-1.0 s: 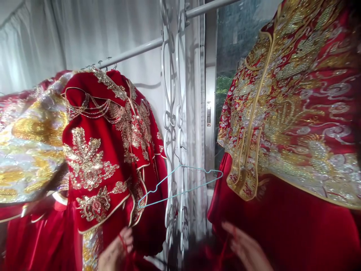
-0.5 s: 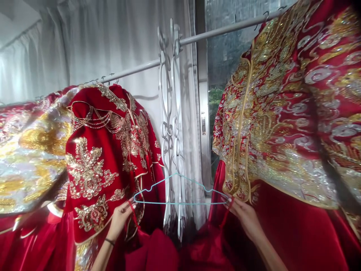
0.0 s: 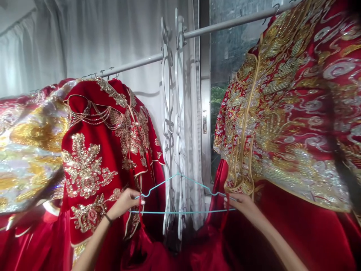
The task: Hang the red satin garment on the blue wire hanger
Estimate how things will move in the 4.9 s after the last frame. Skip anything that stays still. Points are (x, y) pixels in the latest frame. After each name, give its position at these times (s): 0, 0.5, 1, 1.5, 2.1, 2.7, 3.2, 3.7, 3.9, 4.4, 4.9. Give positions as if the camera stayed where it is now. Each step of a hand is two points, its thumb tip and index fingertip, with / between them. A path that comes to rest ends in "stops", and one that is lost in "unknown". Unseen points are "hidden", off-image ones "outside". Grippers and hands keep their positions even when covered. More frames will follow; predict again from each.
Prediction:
red satin garment: (180, 254) (187, 259) (183, 268) outside outside (187, 262) (187, 266) (180, 262) (180, 263) (180, 261) (188, 255)
left hand: (144, 203)/(141, 206) (152, 199)/(147, 204) (139, 239)/(136, 237) (119, 254)/(118, 258) outside/(133, 247) (136, 207)/(134, 199) (148, 200)/(143, 206) (133, 228)/(136, 218) (130, 226)/(131, 224) (145, 198)/(146, 193) (179, 198)/(178, 196)
right hand: (225, 199)/(225, 205) (208, 195)/(213, 203) (231, 222)/(228, 213) (237, 245)/(242, 254) (237, 250)/(230, 235) (225, 194)/(222, 191) (212, 191)/(218, 198) (160, 189)/(156, 183) (147, 196)/(147, 196) (147, 193)/(146, 197) (218, 197)/(223, 190)

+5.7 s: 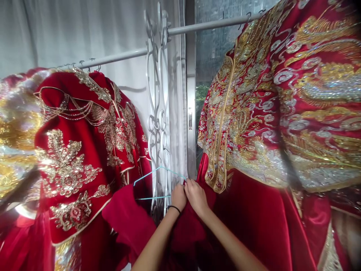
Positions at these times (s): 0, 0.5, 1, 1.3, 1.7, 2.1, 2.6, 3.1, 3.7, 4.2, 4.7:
red satin garment: (166, 239) (166, 236) (163, 240) (164, 243) (165, 243) (164, 243) (162, 242) (168, 268) outside (171, 268) (174, 247)
left hand: (186, 187)/(188, 192) (129, 183)/(122, 179) (132, 191)/(130, 186) (128, 192)/(130, 186) (129, 192)/(130, 188) (127, 188)/(128, 190) (111, 194)/(112, 198) (116, 226)/(117, 230) (103, 267)/(106, 268) unknown
right hand: (189, 182)/(186, 179) (194, 181)/(195, 175) (190, 183)/(189, 181) (192, 184)/(190, 182) (193, 185)/(190, 184) (195, 180)/(193, 178) (205, 178)/(201, 177) (211, 218)/(207, 215) (221, 246)/(218, 247) unknown

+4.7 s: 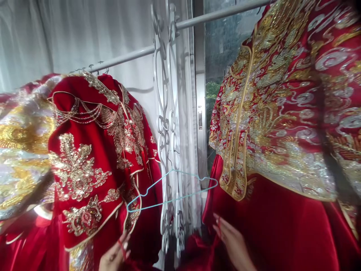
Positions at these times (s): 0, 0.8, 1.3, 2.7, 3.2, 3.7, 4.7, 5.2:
red satin garment: (189, 260) (144, 238) (184, 246) (187, 267) outside outside outside (181, 260)
blue wire hanger: (173, 188) (180, 189) (177, 187) (175, 193) (174, 190) stops
left hand: (129, 240)/(128, 227) (129, 200)/(126, 192) (126, 210)/(124, 198) (143, 201)/(145, 194) unknown
right hand: (218, 222)/(217, 217) (234, 209)/(228, 201) (223, 202)/(221, 195) (207, 192)/(206, 193) unknown

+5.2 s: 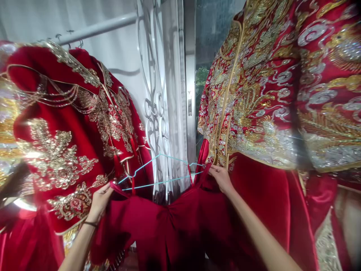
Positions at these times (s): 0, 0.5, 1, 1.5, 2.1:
red satin garment: (169, 230) (170, 228) (161, 224) (163, 225) (166, 224)
left hand: (115, 184)/(115, 181) (133, 179)/(130, 185) (118, 204)/(124, 195) (115, 194)/(115, 196) (131, 179)/(130, 174)
right hand: (206, 167)/(204, 167) (193, 166)/(201, 173) (143, 173)/(139, 170) (134, 183)/(136, 184) (134, 179)/(133, 180)

